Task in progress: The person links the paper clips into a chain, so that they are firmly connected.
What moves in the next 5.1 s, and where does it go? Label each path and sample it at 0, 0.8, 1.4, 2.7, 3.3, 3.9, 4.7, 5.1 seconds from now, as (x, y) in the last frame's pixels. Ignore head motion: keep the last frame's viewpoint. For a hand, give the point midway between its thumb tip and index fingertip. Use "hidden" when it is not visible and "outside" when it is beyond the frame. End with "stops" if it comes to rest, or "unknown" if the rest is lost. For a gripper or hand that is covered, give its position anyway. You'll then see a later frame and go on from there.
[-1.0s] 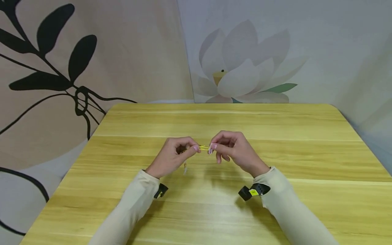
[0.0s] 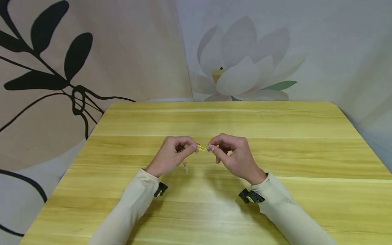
yellow, white and orange paper clip chain: (193, 150) (195, 147) (194, 156) (187, 155) (188, 157) (191, 157) stops
left hand: (194, 148) (196, 145) (201, 149) (198, 147) (199, 147) (201, 145) (204, 146) (205, 147)
right hand: (205, 148) (205, 146) (208, 142) (218, 142) (220, 144) (212, 143) stops

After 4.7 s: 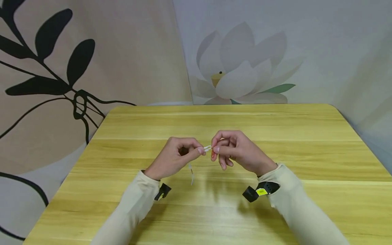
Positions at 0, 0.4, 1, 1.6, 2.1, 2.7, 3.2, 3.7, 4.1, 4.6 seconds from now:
yellow, white and orange paper clip chain: (189, 163) (190, 164) (190, 158) (188, 158) (184, 155) stops
white paper clip: (207, 148) (207, 150) (207, 152) (201, 146) (197, 145) stops
orange paper clip: (213, 154) (212, 153) (213, 149) (210, 147) (206, 144) stops
right hand: (210, 149) (210, 149) (212, 147) (209, 150) (202, 149) (193, 145) (194, 146) (191, 150) (196, 150) (203, 146)

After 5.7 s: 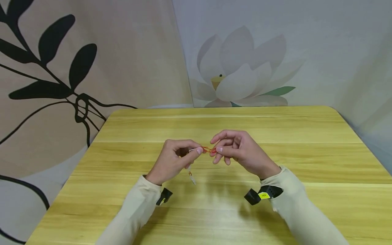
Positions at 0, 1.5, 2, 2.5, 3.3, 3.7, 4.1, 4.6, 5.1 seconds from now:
yellow, white and orange paper clip chain: (188, 163) (193, 164) (194, 164) (193, 157) (197, 156) (202, 152) (210, 153) (210, 151) (208, 154)
white paper clip: (194, 150) (196, 150) (197, 147) (205, 144) (213, 147) (229, 142) (239, 142) (246, 138) (242, 142)
orange paper clip: (206, 149) (207, 149) (208, 148) (215, 142) (224, 141) (240, 138) (249, 137) (256, 133) (251, 136)
orange paper clip: (213, 150) (213, 150) (214, 152) (221, 144) (233, 138) (250, 136) (259, 134) (266, 131) (260, 133)
left hand: (199, 151) (201, 151) (202, 151) (202, 152) (197, 159) (193, 158) (188, 157) (179, 157) (173, 152)
right hand: (210, 147) (212, 154) (212, 156) (220, 147) (234, 138) (249, 137) (258, 134) (264, 131) (260, 133)

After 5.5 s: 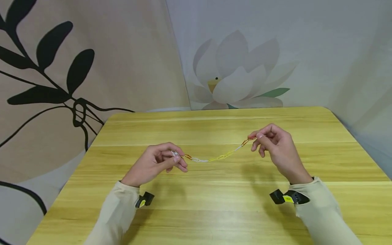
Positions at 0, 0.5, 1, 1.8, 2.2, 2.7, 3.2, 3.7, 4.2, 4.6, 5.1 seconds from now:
yellow, white and orange paper clip chain: (205, 161) (208, 169) (211, 171) (212, 174) (213, 168) (213, 174) (213, 174) (209, 164) (212, 154) (211, 167) (213, 176)
white paper clip: (238, 148) (243, 159) (246, 160) (241, 162) (242, 160) (242, 160) (243, 160) (243, 161) (253, 154) (239, 158) hidden
orange paper clip: (244, 143) (247, 153) (249, 155) hidden hidden hidden hidden hidden hidden hidden hidden
orange paper clip: (251, 139) (250, 146) hidden hidden hidden hidden hidden hidden hidden hidden (229, 155)
left hand: (179, 157) (182, 157) (188, 157) (189, 157) (188, 156) (191, 160) (192, 158) (179, 145) (173, 141) (184, 146) (203, 152)
right hand: (252, 136) (248, 138) (240, 141) (233, 148) (235, 145) (233, 150) (229, 154) (236, 149) (247, 142) (236, 147) (226, 153)

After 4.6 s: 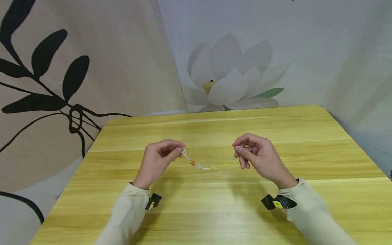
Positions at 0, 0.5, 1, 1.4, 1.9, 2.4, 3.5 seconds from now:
yellow, white and orange paper clip chain: (207, 168) (209, 177) (204, 181) (210, 182) (209, 184) (206, 187) hidden
orange paper clip: hidden (224, 156) (216, 164) (216, 163) (217, 162) (218, 162) hidden
left hand: (180, 148) (198, 154) (203, 156) (209, 158) (212, 160) (211, 163) unknown
right hand: (231, 148) (221, 154) (214, 163) (213, 164) (214, 164) (217, 162) unknown

